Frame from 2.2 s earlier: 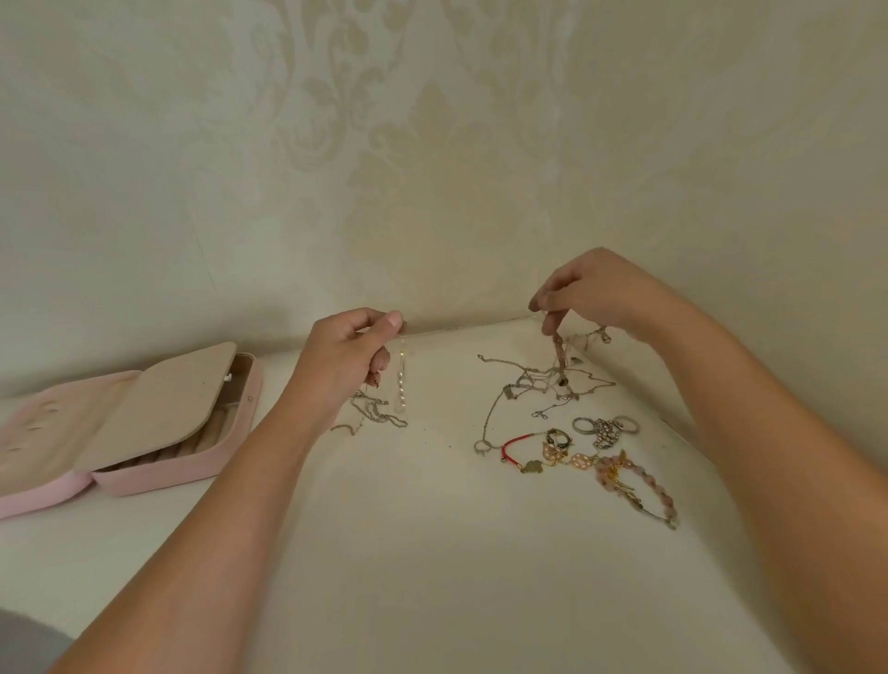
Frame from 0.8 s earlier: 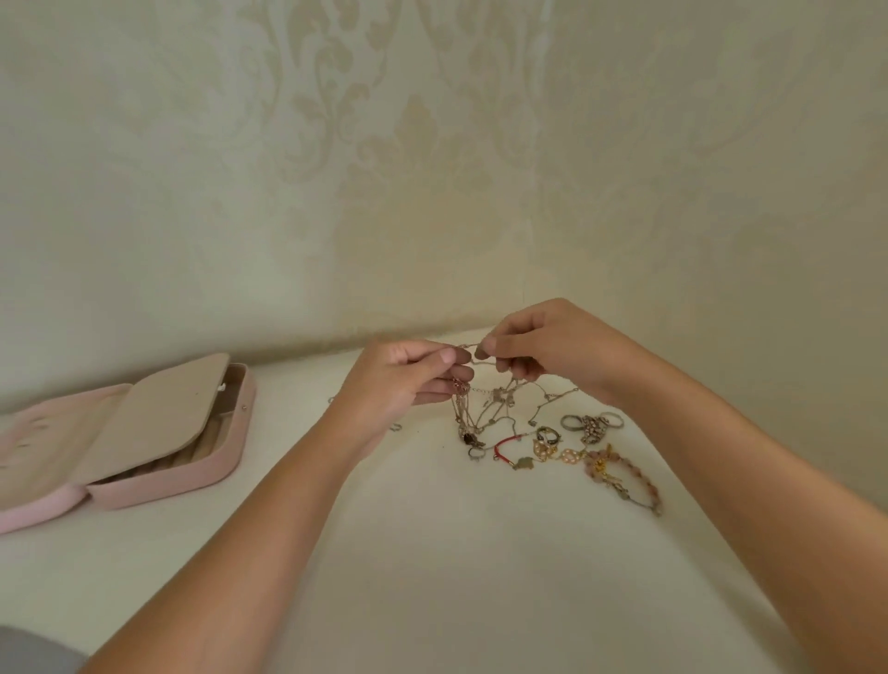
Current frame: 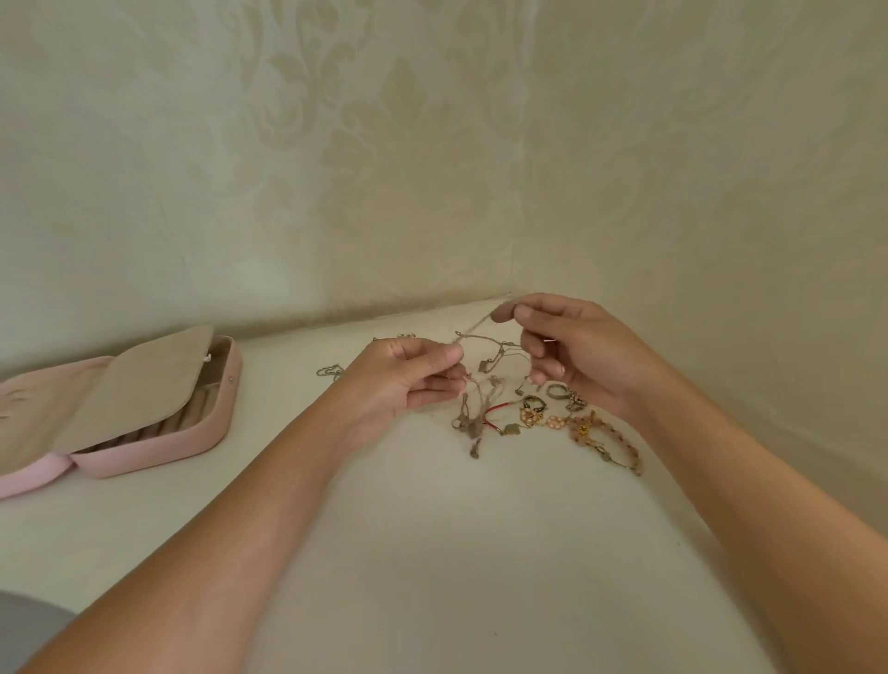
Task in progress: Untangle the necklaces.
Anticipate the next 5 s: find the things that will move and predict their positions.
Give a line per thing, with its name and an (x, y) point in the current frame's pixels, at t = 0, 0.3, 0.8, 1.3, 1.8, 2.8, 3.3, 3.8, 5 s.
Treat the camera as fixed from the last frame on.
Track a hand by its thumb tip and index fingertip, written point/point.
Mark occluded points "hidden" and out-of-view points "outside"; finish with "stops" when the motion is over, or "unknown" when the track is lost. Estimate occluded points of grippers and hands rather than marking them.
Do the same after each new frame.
silver necklace with small charm: (468, 396) (449, 378) (467, 364) (434, 371) (471, 424) (428, 351) (427, 377) (445, 357) (422, 392)
thin rose-gold necklace: (475, 417) (481, 378) (530, 371) (505, 367) (465, 448) (437, 443) (432, 441) (481, 397) (466, 399)
long dark metal chain: (475, 389) (488, 357) (544, 345) (534, 347) (517, 452) (504, 442) (499, 397) (539, 374) (513, 383)
dark teardrop pendant: (475, 449) (486, 435) (505, 410) (527, 382) (563, 488) (530, 468) (504, 432) hidden hidden
left hand: (461, 353)/(462, 364) (430, 314)/(424, 333) (429, 389)/(425, 393) (405, 350)/(370, 390) (484, 382)/(487, 394) (392, 316)/(405, 317) (401, 316)/(388, 332) (414, 359)/(424, 374) (387, 324)/(389, 340)
right hand: (510, 315)/(492, 322) (535, 316)/(534, 317) (601, 261)/(609, 300) (569, 243)/(597, 314) (488, 325)/(476, 339) (512, 356)/(499, 342) (537, 311)/(533, 294) (585, 287)/(568, 265) (574, 257)/(598, 310)

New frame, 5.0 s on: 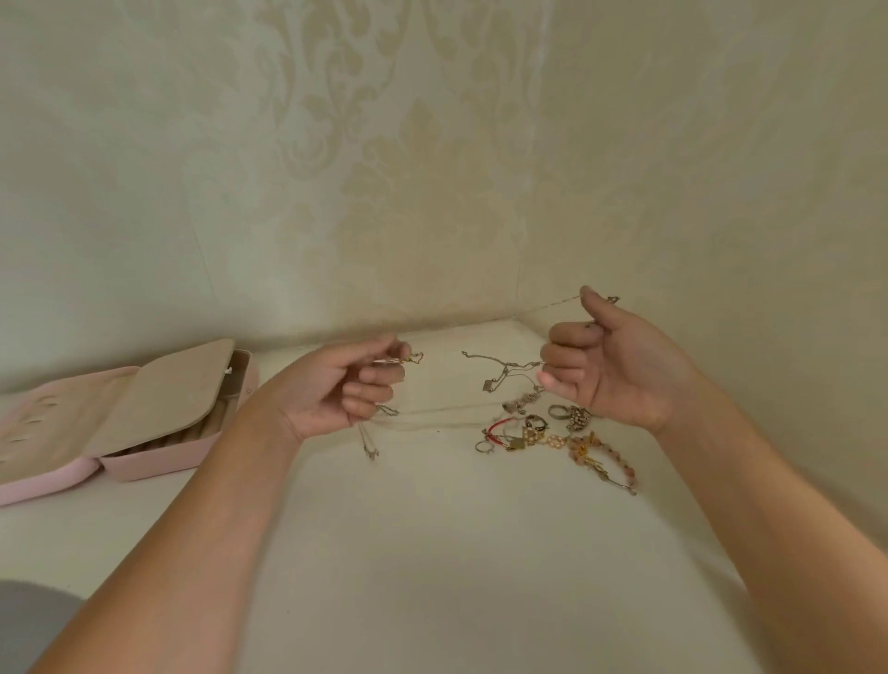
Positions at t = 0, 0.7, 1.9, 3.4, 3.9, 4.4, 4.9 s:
silver necklace with small charm: (430, 409) (391, 328) (452, 493) (414, 466) (424, 445) (432, 458) (420, 464)
thin rose-gold necklace: (472, 417) (444, 473) (542, 507) (526, 481) stops
long dark metal chain: (516, 403) (503, 471) (518, 474) (496, 451) (493, 446) (472, 447) (485, 438)
dark teardrop pendant: hidden (519, 485) (527, 456) (493, 424) hidden hidden hidden
left hand: (401, 345)/(401, 359) (362, 315)/(372, 310) (485, 416)/(492, 440) (475, 370)/(481, 381) (441, 341)/(433, 362) (469, 372)/(482, 371) (487, 402)/(488, 398)
right hand: (575, 286)/(596, 336) (491, 402)/(498, 406) (465, 404)/(469, 408) (494, 402)/(481, 385) (480, 401)/(485, 393) (473, 419)/(476, 411) (483, 386)/(484, 390)

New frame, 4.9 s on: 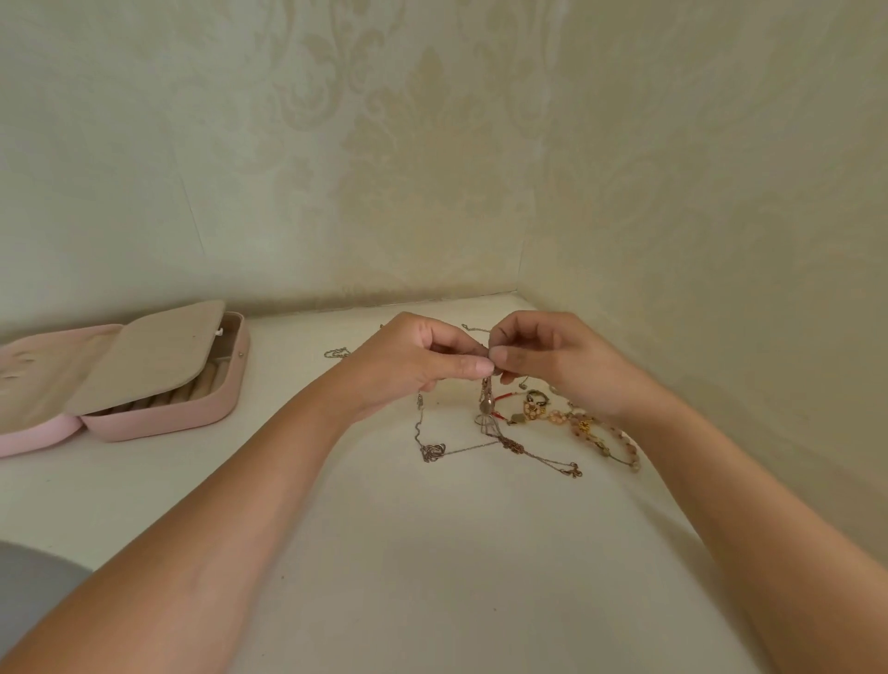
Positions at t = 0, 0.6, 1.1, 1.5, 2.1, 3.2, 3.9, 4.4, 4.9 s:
silver necklace with small charm: (420, 434) (405, 430) (414, 429) (432, 419) (402, 363) (316, 383) (302, 444) (292, 447) (363, 460)
thin rose-gold necklace: (527, 453) (478, 424) (493, 429) (491, 436) (484, 402) (426, 467) (439, 500) (439, 503) (497, 483)
long dark metal chain: (488, 410) (499, 369) (529, 377) (506, 447) (544, 331) (611, 481) (714, 561) (717, 523) (717, 523)
dark teardrop pendant: hidden (505, 376) (550, 365) (548, 366) (544, 367) (567, 525) (594, 530) stops
left hand: (494, 373)/(494, 369) (472, 340)/(477, 336) (467, 347)/(469, 361) (465, 357)/(462, 378) (297, 295)/(266, 302) (222, 279)/(234, 262) (222, 349)/(246, 318) (228, 364)/(238, 312) (292, 417)/(278, 330)
right hand: (488, 357)/(489, 361) (546, 314)/(526, 314) (548, 289)/(551, 301) (495, 333)/(455, 314) (605, 274)/(568, 284) (677, 416)/(719, 489) (745, 506)/(823, 570) (489, 510)/(517, 478) (565, 470)/(580, 460)

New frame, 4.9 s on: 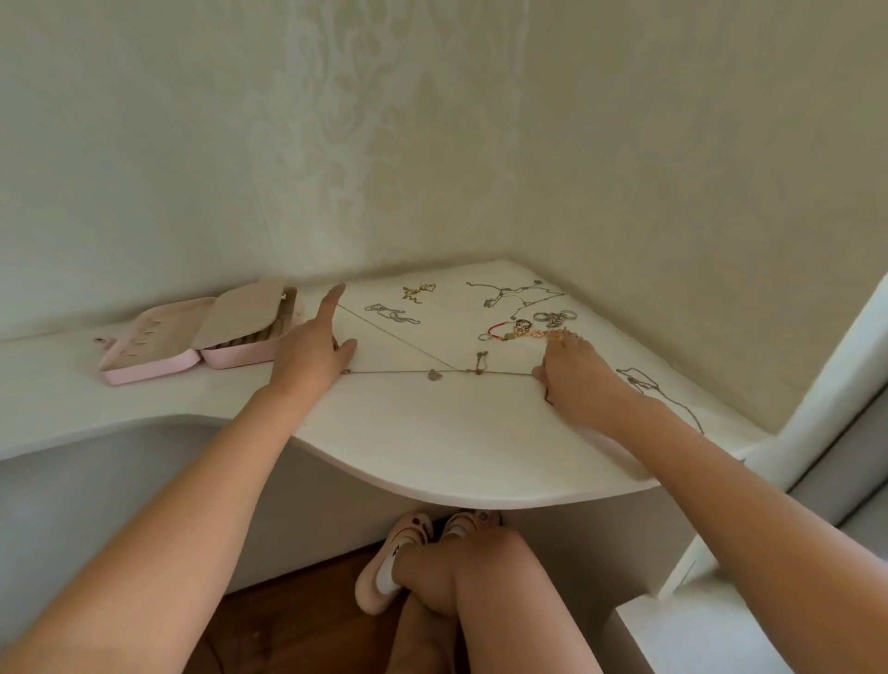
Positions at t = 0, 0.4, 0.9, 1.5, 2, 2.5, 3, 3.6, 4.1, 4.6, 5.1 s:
silver necklace with small charm: (402, 364) (382, 373) (389, 357) (389, 349) (338, 344) (346, 337) (351, 334) (347, 335) (354, 329) (375, 319) (329, 335)
thin rose-gold necklace: (493, 371) (478, 378) (479, 382) (429, 365) (432, 366) (466, 366) (463, 374) (469, 327) (495, 314) (517, 296) (490, 316)
left hand: (351, 342)/(337, 283) (390, 362)/(349, 283) (377, 372)/(362, 309) (369, 379)/(357, 352) (409, 353)/(437, 338) (437, 362)/(440, 334) (442, 366)/(440, 333) (429, 371)/(428, 333) (412, 374)/(409, 338) (397, 363)/(384, 329) (487, 285)/(481, 274)
right hand: (537, 357)/(550, 355) (408, 354)/(432, 345) (453, 321)/(458, 321) (435, 319)/(435, 312) (432, 356)/(448, 359) (478, 380)/(458, 344) (449, 348)/(451, 344) (529, 290)/(523, 295) (599, 263)/(594, 261) (526, 262)/(509, 263) (471, 256)/(464, 250)

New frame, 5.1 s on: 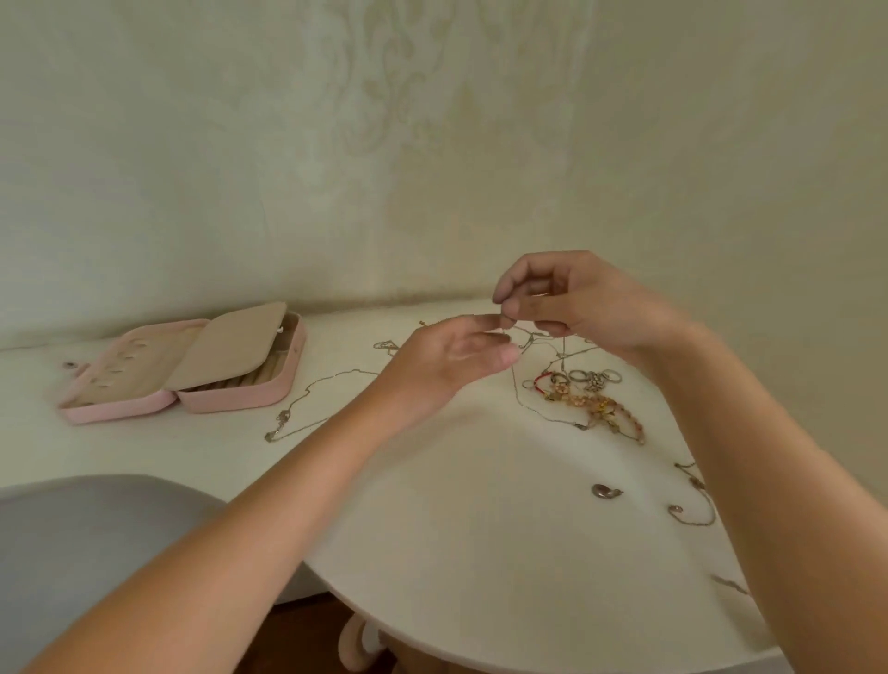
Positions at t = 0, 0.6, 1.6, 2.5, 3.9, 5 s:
thin rose-gold necklace: (524, 396) (459, 397) (424, 444) (425, 437) (343, 446) (343, 446)
long dark metal chain: (698, 507) (698, 507) (698, 507) (698, 507) (698, 507) (725, 517)
left hand: (524, 353)/(516, 333) (367, 367)/(362, 395) (374, 413)/(387, 426) (374, 473)/(369, 420) (429, 508)/(440, 445) (671, 529)/(689, 508)
right hand: (506, 312)/(498, 305) (567, 347)/(580, 373) (432, 443)/(441, 433) (456, 383)/(424, 385) (513, 382)/(473, 385) (721, 602)/(728, 564)

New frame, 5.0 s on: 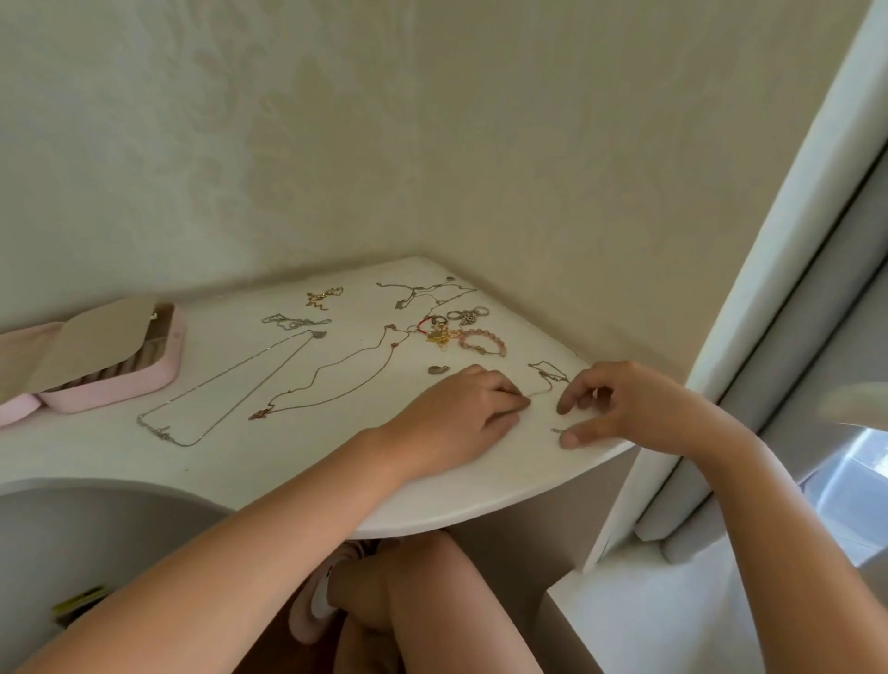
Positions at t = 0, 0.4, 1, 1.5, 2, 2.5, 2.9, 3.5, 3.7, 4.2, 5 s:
long dark metal chain: (547, 382) (529, 401) (440, 405) (477, 391) (448, 381) (429, 369) (426, 359) stops
dark teardrop pendant: (438, 370) (438, 370) (438, 370) (430, 357) (433, 326) (403, 268) (400, 255) (407, 263) stops
left hand: (520, 406)/(535, 391) (431, 417)/(436, 414) (293, 414)/(292, 420) (438, 379)/(435, 362) (443, 367)/(437, 361) (412, 317)/(419, 308) (416, 305)/(417, 296) (421, 311)/(423, 305) stops
right hand: (556, 445)/(559, 419) (556, 362)/(556, 371) (530, 292)/(516, 294) (472, 304)/(465, 297) (430, 305)/(421, 294) (426, 289)/(421, 285) (420, 283)/(420, 281) (419, 289)/(424, 281) (422, 285)/(428, 276) stops

